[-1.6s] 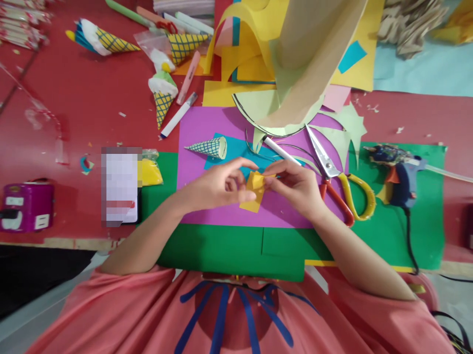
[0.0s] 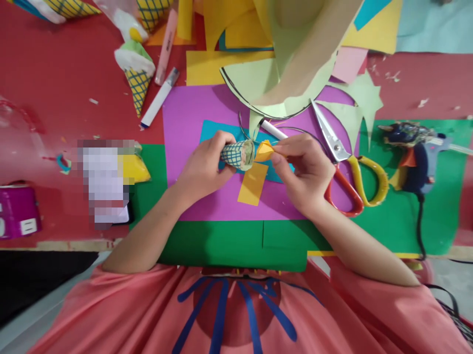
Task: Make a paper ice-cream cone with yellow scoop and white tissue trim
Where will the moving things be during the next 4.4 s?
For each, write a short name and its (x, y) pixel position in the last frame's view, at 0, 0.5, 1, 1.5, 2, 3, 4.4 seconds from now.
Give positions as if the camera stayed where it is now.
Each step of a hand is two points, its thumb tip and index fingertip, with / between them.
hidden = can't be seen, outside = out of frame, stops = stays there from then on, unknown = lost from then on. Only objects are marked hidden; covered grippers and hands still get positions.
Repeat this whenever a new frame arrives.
grid-patterned pale green paper cone: (236, 154) (238, 160) (238, 162) (243, 161) (238, 162) (239, 163) (249, 168)
folded yellow paper scoop: (264, 151) (252, 162) (252, 163) (256, 161) (254, 160) (250, 163) (259, 173)
left hand: (233, 163)/(233, 148) (235, 167)/(236, 152) (236, 167)/(237, 152) (241, 170)/(244, 150) (243, 174)/(245, 152) (249, 172)/(250, 144) (242, 170)/(258, 152)
right hand: (274, 155)/(274, 157) (264, 163)/(261, 168) (263, 165)/(258, 169) (259, 162)/(265, 160) (265, 163)/(263, 158) (263, 171)/(255, 167) (262, 164)/(266, 168)

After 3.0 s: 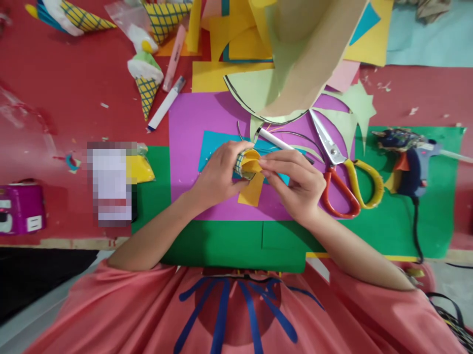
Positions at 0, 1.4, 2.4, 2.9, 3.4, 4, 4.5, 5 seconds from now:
grid-patterned pale green paper cone: (241, 164) (250, 170) (242, 165) (250, 172) (252, 174) (254, 175) (245, 171) (241, 169)
folded yellow paper scoop: (251, 164) (259, 174) (258, 165) (261, 171) (265, 174) (266, 177) (263, 169) (262, 164)
left hand: (250, 174)/(251, 147) (244, 171)/(259, 155) (242, 170)/(252, 150) (246, 177)/(257, 157) (249, 175)/(261, 161) (253, 181)/(263, 161) (255, 184)/(258, 158) (251, 179)/(252, 158)
right hand: (263, 171)/(255, 167) (262, 166)/(266, 169) (262, 170)/(263, 162) (261, 174)/(261, 168) (263, 175)/(264, 163) (262, 178)/(262, 180) (282, 166)/(280, 154) (269, 163)/(267, 153)

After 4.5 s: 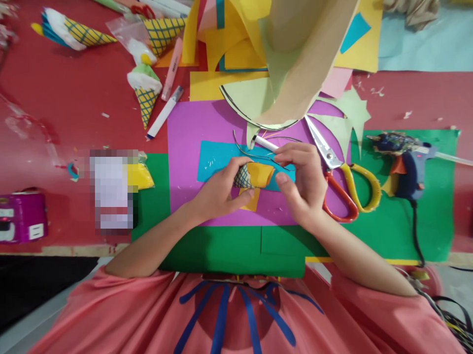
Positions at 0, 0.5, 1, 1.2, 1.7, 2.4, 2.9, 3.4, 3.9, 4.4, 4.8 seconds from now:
right hand: (277, 174)/(274, 162) (264, 170)/(263, 160) (264, 172)/(264, 163) (264, 172)/(263, 164) (264, 171)/(263, 162) (263, 172)/(263, 163) (267, 179)/(262, 177) (260, 182)/(258, 183) (258, 179)/(261, 183) stops

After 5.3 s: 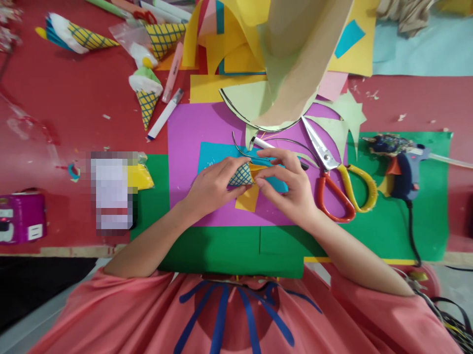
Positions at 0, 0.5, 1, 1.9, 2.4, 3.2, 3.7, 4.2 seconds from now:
left hand: (247, 183)/(250, 161) (247, 183)/(250, 163) (246, 183)/(248, 160) (250, 180)/(245, 160) (253, 183)/(251, 164) (257, 191)/(252, 172) (256, 197)/(255, 172) (258, 195)/(253, 172)
right hand: (257, 179)/(257, 182) (255, 181)/(252, 184) (257, 185)/(245, 183) (284, 159)/(280, 168) (263, 177)/(256, 169) (255, 184)/(258, 185) stops

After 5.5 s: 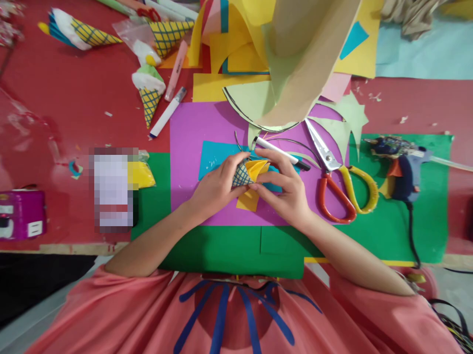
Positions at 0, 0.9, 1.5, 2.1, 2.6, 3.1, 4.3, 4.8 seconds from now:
grid-patterned pale green paper cone: (241, 175) (237, 182) (242, 180) (247, 184) (246, 177) (241, 174) (241, 177) (247, 178)
left hand: (253, 183)/(250, 156) (247, 169)/(255, 170) (257, 187)/(259, 174) (260, 197)/(256, 169) (256, 189)/(256, 162) (257, 185)/(253, 158) (258, 188)/(258, 162) (256, 187)/(255, 157)
right hand: (251, 185)/(250, 185) (277, 173)/(269, 174) (263, 183)/(258, 179) (261, 181)/(260, 185) (261, 181)/(269, 176) (255, 184)/(254, 184) (273, 173)/(273, 171) (275, 167)/(279, 166)

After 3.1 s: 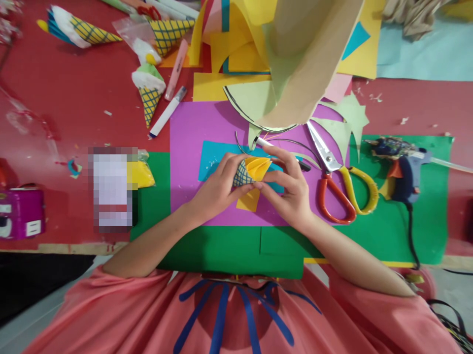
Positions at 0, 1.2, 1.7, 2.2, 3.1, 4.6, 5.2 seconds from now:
grid-patterned pale green paper cone: (242, 174) (242, 178) (248, 179) (245, 180) (238, 184) (240, 187) (240, 189)
folded yellow paper scoop: (258, 167) (261, 173) (262, 170) (255, 172) (255, 178) (254, 178) (252, 182)
left hand: (257, 185)/(253, 158) (258, 189)/(258, 162) (256, 188)/(255, 158) (251, 182)/(259, 155) (257, 197)/(265, 166) (259, 200)/(263, 166) (256, 194)/(269, 172)
right hand: (256, 184)/(254, 184) (273, 173)/(274, 171) (276, 167)/(280, 167) (263, 179)/(265, 166) (259, 181)/(260, 163) (254, 189)/(259, 200) (252, 183)/(253, 192)

